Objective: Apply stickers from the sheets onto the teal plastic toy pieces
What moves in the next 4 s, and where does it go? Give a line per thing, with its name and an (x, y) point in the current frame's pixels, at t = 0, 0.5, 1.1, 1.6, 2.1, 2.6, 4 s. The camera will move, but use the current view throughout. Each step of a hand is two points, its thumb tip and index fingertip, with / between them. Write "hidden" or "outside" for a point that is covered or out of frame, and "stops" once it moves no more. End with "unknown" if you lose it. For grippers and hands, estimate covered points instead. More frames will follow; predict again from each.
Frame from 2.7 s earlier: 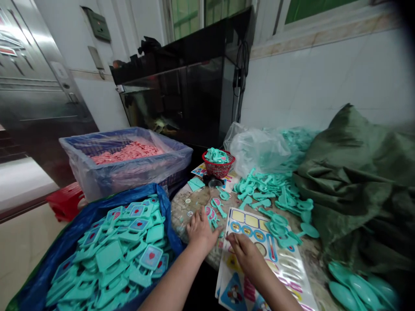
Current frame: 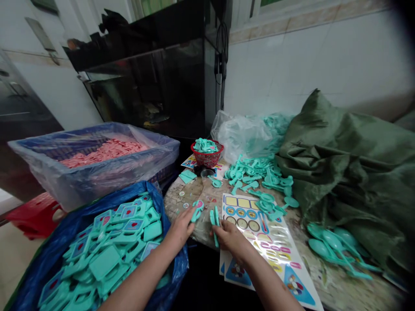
bunch of teal toy pieces with pink fan stickers: (205, 216) (196, 214) (252, 216) hidden hidden hidden hidden
left hand: (190, 225)/(198, 206) (187, 214)/(191, 202) (238, 227)/(240, 207) unknown

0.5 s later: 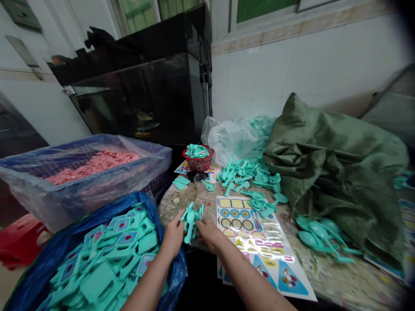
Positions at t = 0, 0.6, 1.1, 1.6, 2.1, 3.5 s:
bunch of teal toy pieces with pink fan stickers: (191, 219) (242, 215) hidden hidden hidden hidden
left hand: (182, 221)/(186, 208) (230, 227)/(231, 207) unknown

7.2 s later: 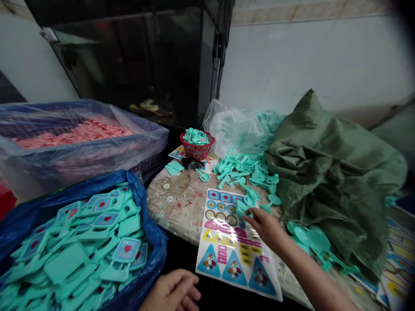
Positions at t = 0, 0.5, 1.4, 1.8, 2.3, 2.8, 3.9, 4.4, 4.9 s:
sticker sheet with heart stickers: (235, 238) (235, 238) (235, 238) (235, 238) (235, 238) (228, 231) (234, 230) stops
teal toy monitor piece: (244, 208) (217, 243) (213, 227) (214, 228) (214, 229) (214, 230) (217, 237) (216, 237) (211, 237)
blue square heart sticker: (213, 195) (213, 195) (213, 195) (213, 195) (213, 195) (217, 192) (214, 228) (213, 229) (209, 230)
left hand: (196, 277)/(199, 284) (213, 233)/(219, 231) (209, 216)/(212, 216) (209, 217)/(213, 216) (211, 218)/(214, 216) (211, 220)/(214, 218) (198, 221)/(215, 221) (200, 223)/(213, 221) (205, 227)/(211, 224)
right hand: (245, 218)/(245, 219) (227, 252)/(222, 244) (223, 199)/(222, 201) (224, 200)/(223, 202) (223, 200)/(222, 202) (219, 190)/(225, 198) (223, 233)/(228, 239) (220, 235)/(227, 240) (216, 242)/(225, 253)

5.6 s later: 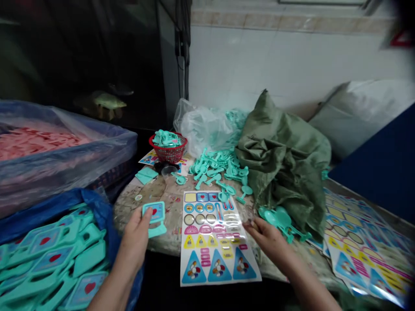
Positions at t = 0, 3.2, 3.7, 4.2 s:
teal toy monitor piece: (154, 219) (146, 214) stops

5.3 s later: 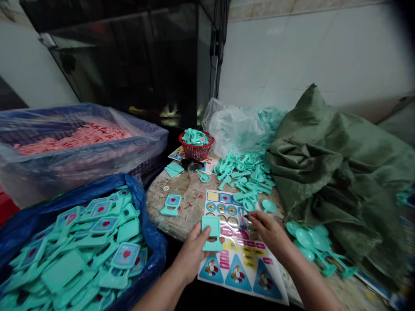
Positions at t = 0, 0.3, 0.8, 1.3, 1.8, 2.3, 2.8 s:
left hand: (212, 228)/(213, 222) (212, 225)/(214, 222) (214, 227)/(216, 224) (216, 222)/(219, 222) stops
right hand: (248, 217)/(245, 221) (235, 208)/(232, 210) (237, 203)/(236, 204) (239, 203)/(238, 204) (242, 202)/(241, 204) (238, 204)/(237, 206) (233, 200)/(239, 206)

